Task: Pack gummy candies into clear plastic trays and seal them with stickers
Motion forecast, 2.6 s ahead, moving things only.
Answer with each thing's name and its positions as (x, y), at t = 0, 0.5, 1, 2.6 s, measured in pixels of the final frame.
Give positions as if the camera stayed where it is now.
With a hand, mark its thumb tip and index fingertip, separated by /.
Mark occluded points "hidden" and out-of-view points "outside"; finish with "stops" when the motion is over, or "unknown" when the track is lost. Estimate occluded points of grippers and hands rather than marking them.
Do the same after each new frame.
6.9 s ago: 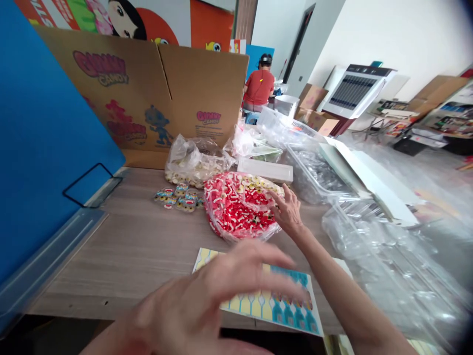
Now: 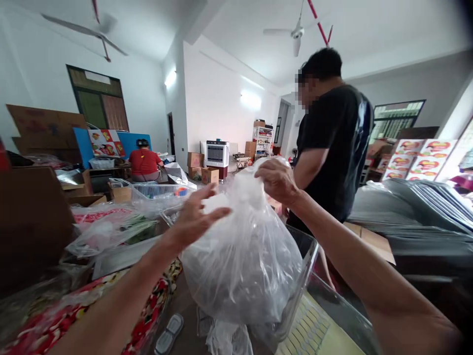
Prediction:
large translucent plastic bag of clear trays: (242, 251) (247, 265) (235, 265) (237, 273)
left hand: (225, 210)/(218, 190) (231, 210)/(231, 209) (204, 225)/(205, 227) (231, 243)/(225, 239)
right hand: (263, 178)/(253, 180) (253, 208)/(259, 208) (267, 207)/(266, 206) unknown

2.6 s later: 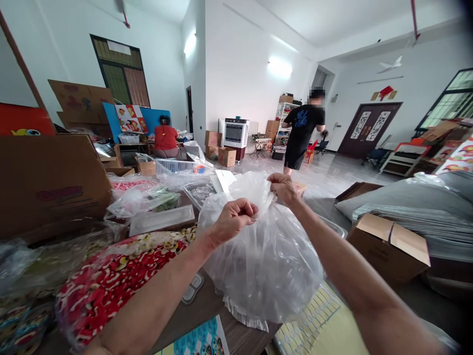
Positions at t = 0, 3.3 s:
large translucent plastic bag of clear trays: (260, 251) (288, 210)
left hand: (255, 222)/(248, 217) (230, 119)/(223, 122)

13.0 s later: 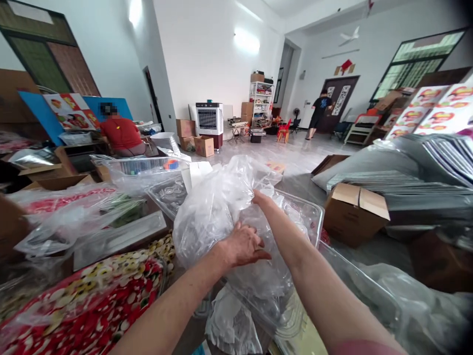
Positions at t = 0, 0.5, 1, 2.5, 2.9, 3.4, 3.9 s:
large translucent plastic bag of clear trays: (229, 219) (238, 211) (225, 207) (216, 216) (219, 217) (215, 219) (213, 215)
left hand: (275, 259)/(263, 252) (242, 221)/(252, 199) (210, 195)/(199, 167) (168, 168)/(159, 164) (170, 195)/(149, 171) (165, 197)/(160, 196) (173, 202)/(170, 200)

